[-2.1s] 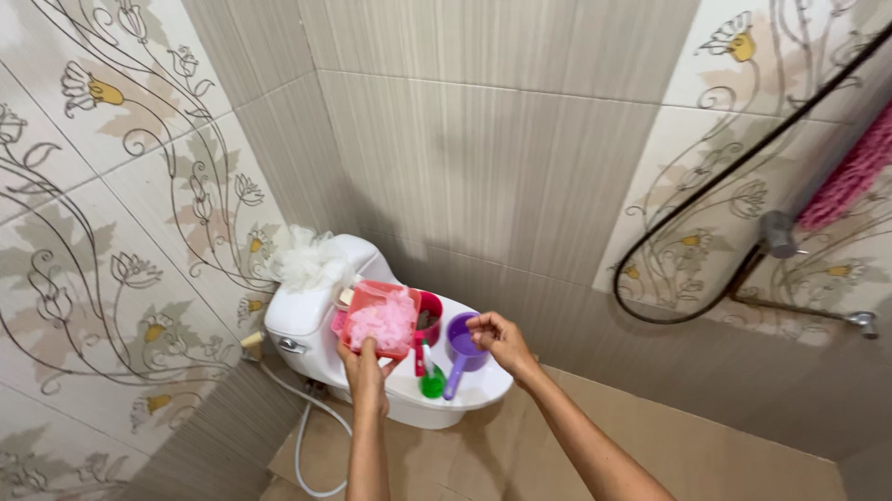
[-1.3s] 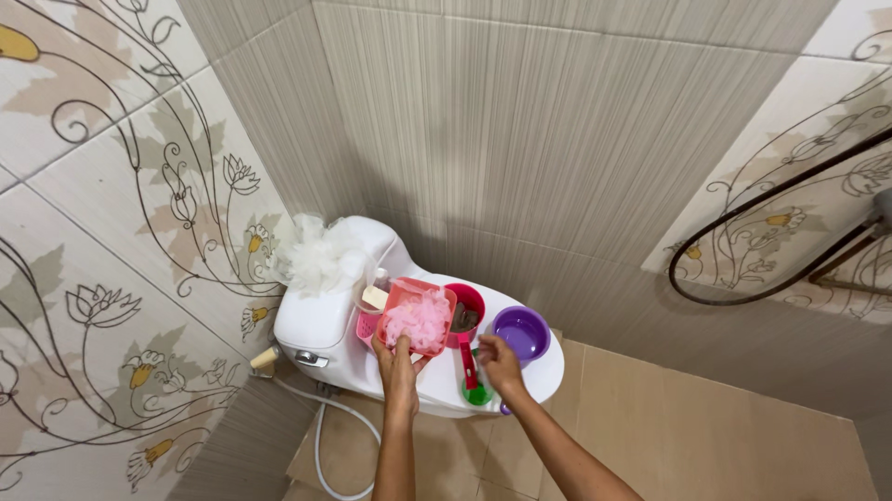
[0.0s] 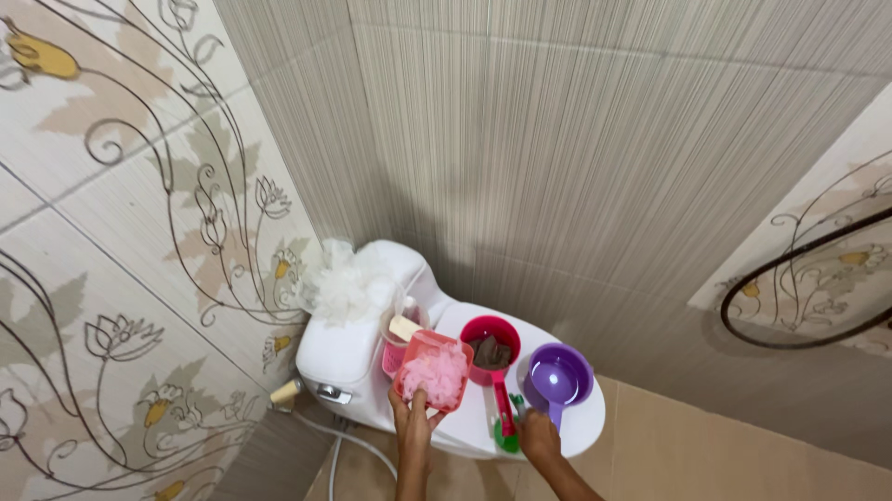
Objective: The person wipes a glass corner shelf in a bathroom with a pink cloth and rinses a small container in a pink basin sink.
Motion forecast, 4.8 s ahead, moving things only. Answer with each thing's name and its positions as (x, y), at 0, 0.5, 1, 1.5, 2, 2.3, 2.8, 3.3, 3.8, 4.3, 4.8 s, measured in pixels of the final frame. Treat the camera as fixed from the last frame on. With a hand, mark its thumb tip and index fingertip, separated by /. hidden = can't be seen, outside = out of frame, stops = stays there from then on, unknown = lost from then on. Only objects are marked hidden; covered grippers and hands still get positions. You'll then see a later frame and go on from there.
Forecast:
small red square container: (433, 372) (421, 375) (398, 390) (409, 390) (422, 380) (416, 386) (437, 372) (541, 353) (713, 372) outside outside
pink mesh cloth: (433, 374) (421, 378) (398, 395) (409, 392) (422, 382) (416, 389) (437, 374) (541, 353) (713, 372) outside outside
green spray bottle: (509, 433) (514, 477) (441, 398) (457, 397) (462, 402) (462, 402) (462, 402) (462, 402) hidden hidden hidden
pink water dipper with a brown rag: (489, 347) (489, 347) (489, 347) (489, 347) (492, 349) (490, 344) (512, 320) (640, 302) outside outside outside
left hand: (421, 387)/(404, 374) (410, 393)/(393, 381) (387, 406)/(369, 394) (397, 405)/(383, 396) (408, 395)/(393, 383) (405, 400)/(390, 392) (427, 385)/(409, 373) (533, 361)/(505, 345) (700, 376)/(671, 348) (889, 453)/(846, 413) outside
right hand: (515, 421)/(526, 420) (516, 448)/(529, 448) (451, 390)/(461, 383) (458, 389)/(466, 368) (486, 400)/(513, 393) (491, 390)/(498, 395) (518, 380)/(527, 387) (670, 380)/(670, 391) outside outside outside

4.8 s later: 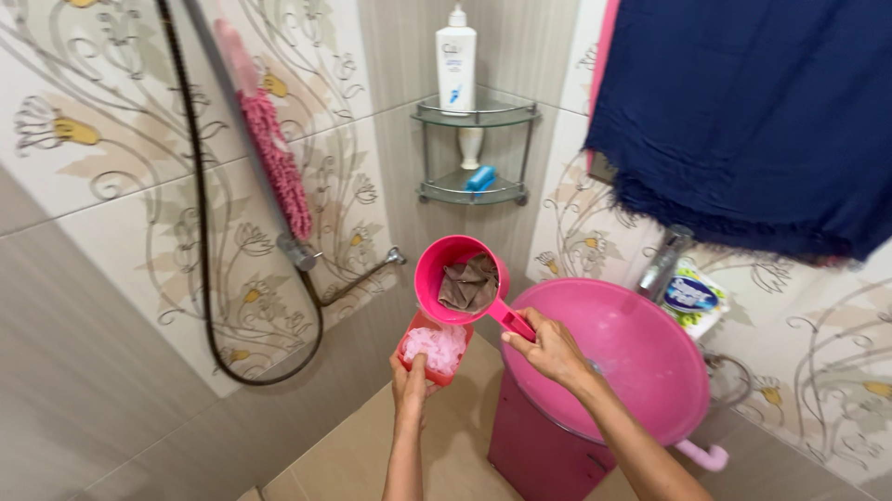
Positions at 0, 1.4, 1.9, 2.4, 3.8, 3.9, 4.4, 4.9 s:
small red square container: (435, 348) (536, 317) (557, 324) (553, 335) (550, 339) (552, 336) (567, 340) (566, 337)
pink mesh cloth: (435, 347) (537, 313) (559, 320) (556, 330) (558, 332) (556, 325) (555, 336) (558, 332)
pink water dipper with a brown rag: (460, 278) (617, 313) (630, 335) stops
left hand: (423, 353)/(408, 344) (523, 310)/(513, 304) (546, 314)/(533, 310) (546, 326)/(530, 320) (549, 349)/(546, 310) stops
right hand: (505, 336)/(516, 322) (627, 356)/(630, 369) (645, 373)/(646, 385) (625, 337)/(621, 330) (562, 348)/(575, 335) (566, 339)/(575, 317) (556, 337)/(560, 336) (558, 340)/(556, 337)

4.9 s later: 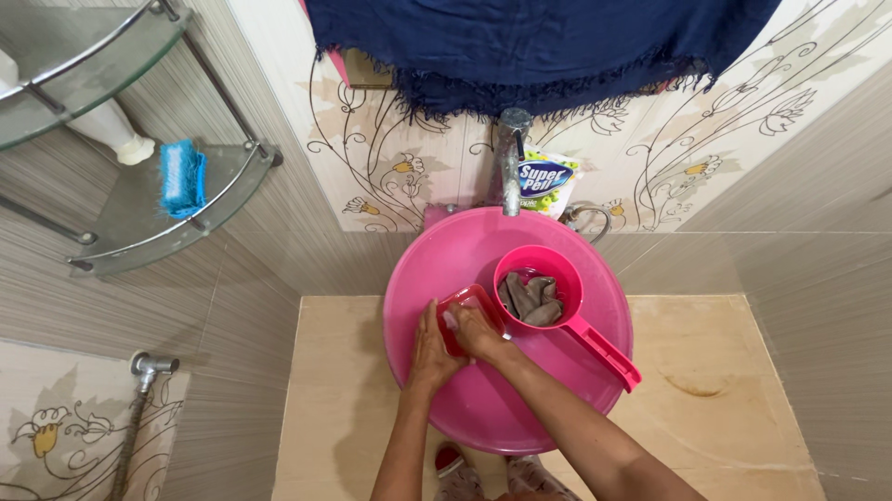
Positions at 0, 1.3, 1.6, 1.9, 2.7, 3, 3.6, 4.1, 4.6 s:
small red square container: (468, 319) (446, 319) (450, 314) (454, 316) stops
pink mesh cloth: (454, 317) (454, 292) (452, 314) (450, 315) (450, 312) (456, 323) stops
pink water dipper with a brown rag: (538, 288) (538, 288) (538, 288) (538, 288) (538, 288) (538, 288) (528, 292) (538, 296) (565, 303)
left hand: (474, 363)/(429, 298) (473, 355)/(423, 299) (472, 353)/(422, 297) (473, 354)/(422, 297) (452, 364)/(440, 342) (545, 365)/(547, 355) (561, 312)/(534, 319) (567, 324)/(511, 339) (586, 356)/(549, 336)
right hand: (460, 325)/(452, 318) (450, 309)/(457, 282) (461, 327)/(456, 301) (449, 314)/(445, 309) (451, 335)/(438, 298) (446, 290)/(446, 291) (519, 251)/(511, 243) (550, 242)/(538, 239) (588, 221)/(568, 214)

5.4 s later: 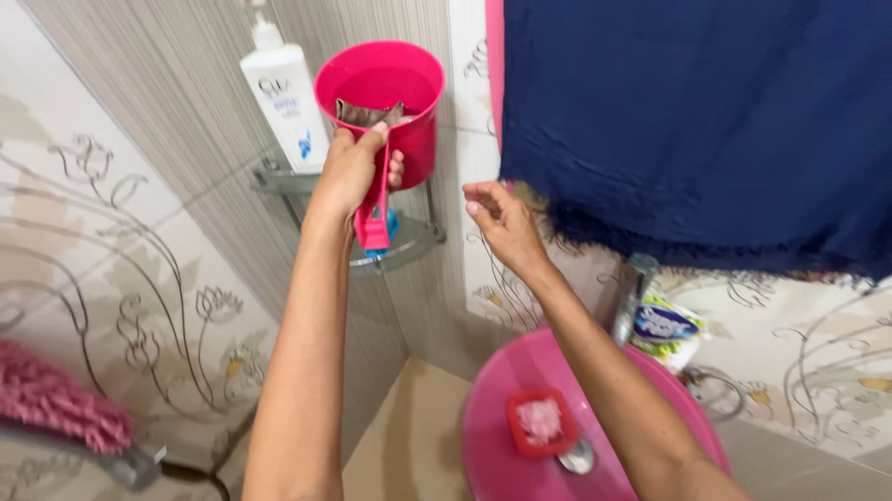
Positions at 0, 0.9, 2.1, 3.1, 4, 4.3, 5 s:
small red square container: (541, 423) (541, 423) (545, 410) (544, 409) (542, 409) (545, 410) (551, 402)
pink mesh cloth: (539, 420) (539, 420) (539, 416) (538, 398) (538, 415) (535, 412) (541, 408)
pink water dipper with a brown rag: (381, 109) (359, 92) (368, 114) stops
left hand: (383, 128)/(384, 131) (368, 90)/(354, 100) (543, 453)/(521, 376) (549, 452)/(511, 378) (545, 453)/(517, 380) (543, 453)/(517, 380) (552, 442)/(519, 376)
right hand: (470, 205)/(467, 190) (487, 241)/(485, 227) (545, 432)/(537, 418) (538, 433)/(527, 408) (551, 434)/(540, 424) (539, 446)/(535, 414) (543, 427)/(536, 404)

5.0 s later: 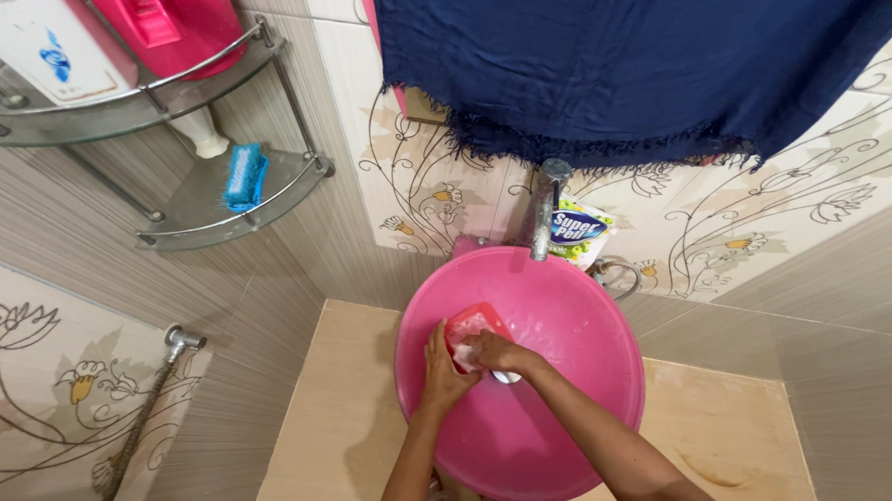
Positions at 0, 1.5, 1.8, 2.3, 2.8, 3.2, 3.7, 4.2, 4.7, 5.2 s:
pink mesh cloth: (468, 344) (488, 316) (484, 324) (491, 324) (390, 252) (347, 230) (334, 220) (432, 198) (500, 254) (423, 235)
blue scrub brush: (245, 177) (245, 177) (245, 177) (245, 177) (245, 177) (242, 177) (239, 176) (337, 193) (467, 289) (445, 302)
left hand: (484, 374)/(442, 318) (481, 365)/(430, 318) (465, 355)/(432, 319) (390, 332)/(375, 311) (244, 223)/(207, 203) (261, 200)/(227, 190) (245, 196)/(221, 197) (327, 218)/(315, 203) (453, 312)/(452, 292) (415, 296)/(412, 278)
right hand: (473, 360)/(462, 339) (511, 328)/(491, 299) (513, 340)/(497, 308) (485, 320)/(471, 311) (397, 238)/(381, 233) (354, 218)/(342, 214) (338, 206)/(326, 202) (440, 188)/(430, 173) (512, 245)/(498, 236) (433, 225)/(416, 219)

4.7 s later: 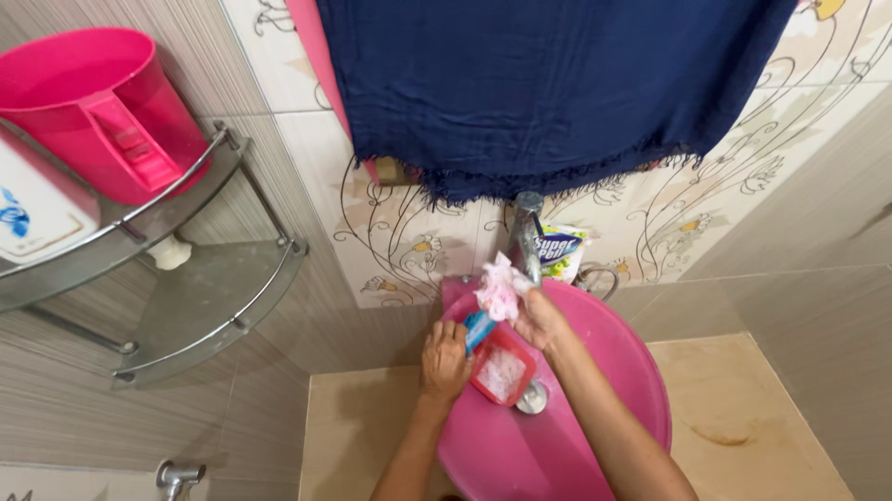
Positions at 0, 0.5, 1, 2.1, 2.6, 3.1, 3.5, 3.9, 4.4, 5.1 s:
pink mesh cloth: (500, 288) (423, 288) (272, 308) (234, 286) (246, 270) (233, 281) (175, 318) (253, 249) (241, 254) (151, 324)
blue scrub brush: (478, 330) (461, 348) stops
left hand: (470, 355)/(464, 336) (432, 351)/(424, 334) (211, 391)/(165, 343) (189, 409)/(159, 343) (208, 411)/(153, 346) (202, 409)/(149, 342) (197, 404)/(151, 343) (201, 390)/(148, 335) (202, 400)/(144, 335) (197, 399)/(132, 339)
right hand: (511, 277)/(493, 271) (431, 277)/(412, 274) (284, 310)/(270, 289) (265, 301)/(254, 292) (262, 278)/(260, 271) (251, 290)/(248, 283) (217, 329)/(193, 323) (268, 267)/(259, 255) (239, 272)/(235, 265) (175, 333)/(166, 326)

